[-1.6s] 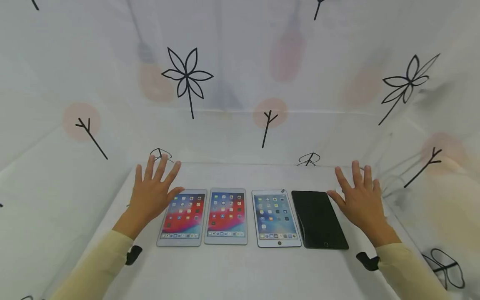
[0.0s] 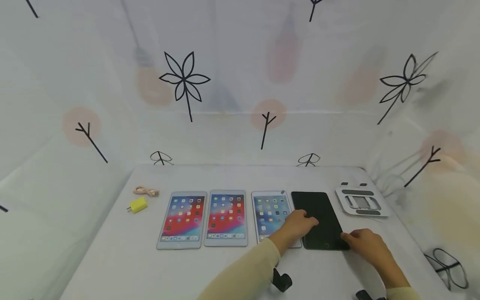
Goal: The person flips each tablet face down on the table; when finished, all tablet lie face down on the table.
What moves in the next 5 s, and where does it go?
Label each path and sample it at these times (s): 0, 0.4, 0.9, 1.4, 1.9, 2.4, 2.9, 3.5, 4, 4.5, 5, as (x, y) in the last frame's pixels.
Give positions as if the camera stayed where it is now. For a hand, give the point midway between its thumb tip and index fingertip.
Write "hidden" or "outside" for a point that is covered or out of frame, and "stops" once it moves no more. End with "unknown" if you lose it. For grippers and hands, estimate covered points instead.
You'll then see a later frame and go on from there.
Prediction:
dark gray tablet with black screen: (319, 220) (319, 219) (318, 210) (315, 206) (311, 205) (314, 206) (320, 211) (318, 216) stops
left hand: (319, 219) (323, 219) (326, 218) (327, 208) (321, 204) (311, 203) (311, 215) (311, 222) (310, 222) (307, 222) (263, 210)
right hand: (352, 239) (350, 239) (345, 225) (338, 220) (324, 223) (345, 226) (350, 232) (348, 234) (347, 236) (348, 239) (317, 231)

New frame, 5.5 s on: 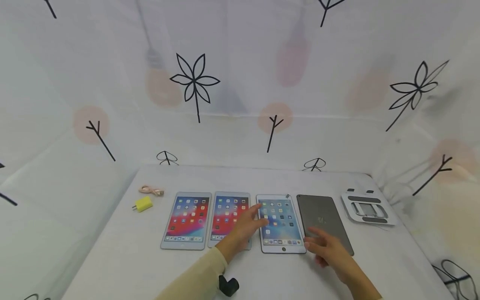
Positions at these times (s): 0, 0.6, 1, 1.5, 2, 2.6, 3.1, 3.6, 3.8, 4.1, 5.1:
gold tablet with blue screen: (280, 223) (280, 223) (280, 218) (275, 213) (268, 211) (269, 206) (274, 203) (278, 207) (279, 209) (278, 213) (279, 219)
left hand: (272, 213) (277, 216) (278, 213) (280, 207) (277, 202) (272, 198) (264, 197) (267, 205) (268, 209) (268, 213) (269, 223)
right hand: (314, 238) (316, 235) (307, 233) (292, 229) (278, 228) (279, 229) (299, 224) (305, 228) (305, 230) (305, 233) (305, 236)

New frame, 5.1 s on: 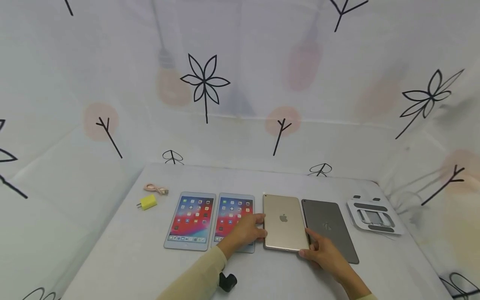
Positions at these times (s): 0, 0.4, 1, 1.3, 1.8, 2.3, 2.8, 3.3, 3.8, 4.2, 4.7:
gold tablet with red and blue screen: (235, 222) (235, 222) (235, 222) (235, 222) (235, 222) (235, 222) (234, 223) (233, 217) (226, 212) (229, 209) (237, 203)
left hand: (274, 226) (275, 228) (276, 228) (269, 221) (226, 209) (230, 209) (235, 210) (238, 207) (240, 203) (240, 199) (232, 195)
right hand: (310, 242) (309, 244) (309, 246) (309, 244) (278, 233) (264, 232) (261, 231) (256, 224) (237, 227) (236, 225) (244, 224)

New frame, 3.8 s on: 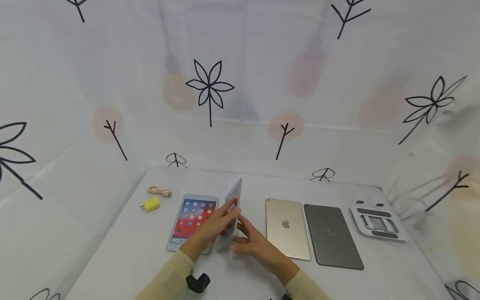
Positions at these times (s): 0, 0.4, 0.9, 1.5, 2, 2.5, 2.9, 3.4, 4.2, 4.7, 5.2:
gold tablet with red and blue screen: (229, 215) (232, 212) (240, 206) (241, 207) (242, 213) (241, 217) (241, 220) stops
left hand: (243, 206) (243, 202) (235, 198) (230, 202) (233, 209) (233, 214) (233, 217) (236, 219) (207, 209) (185, 206) (192, 203)
right hand: (240, 230) (239, 228) (247, 227) (264, 227) (265, 232) (264, 234) (264, 238) (265, 240) (248, 232) (217, 225) (221, 222)

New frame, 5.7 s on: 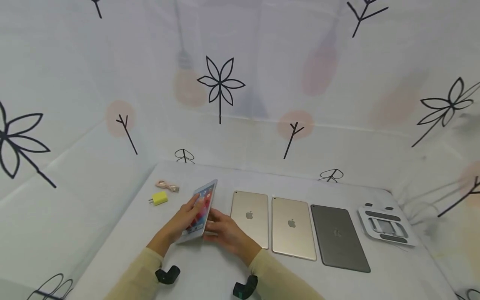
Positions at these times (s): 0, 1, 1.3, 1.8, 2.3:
gold tablet with red and blue screen: (198, 212) (198, 201) (200, 204) (202, 207) (203, 207)
left hand: (206, 198) (191, 191) (189, 194) (193, 199) (193, 202)
right hand: (210, 218) (215, 216) (222, 218) (224, 221) (224, 221)

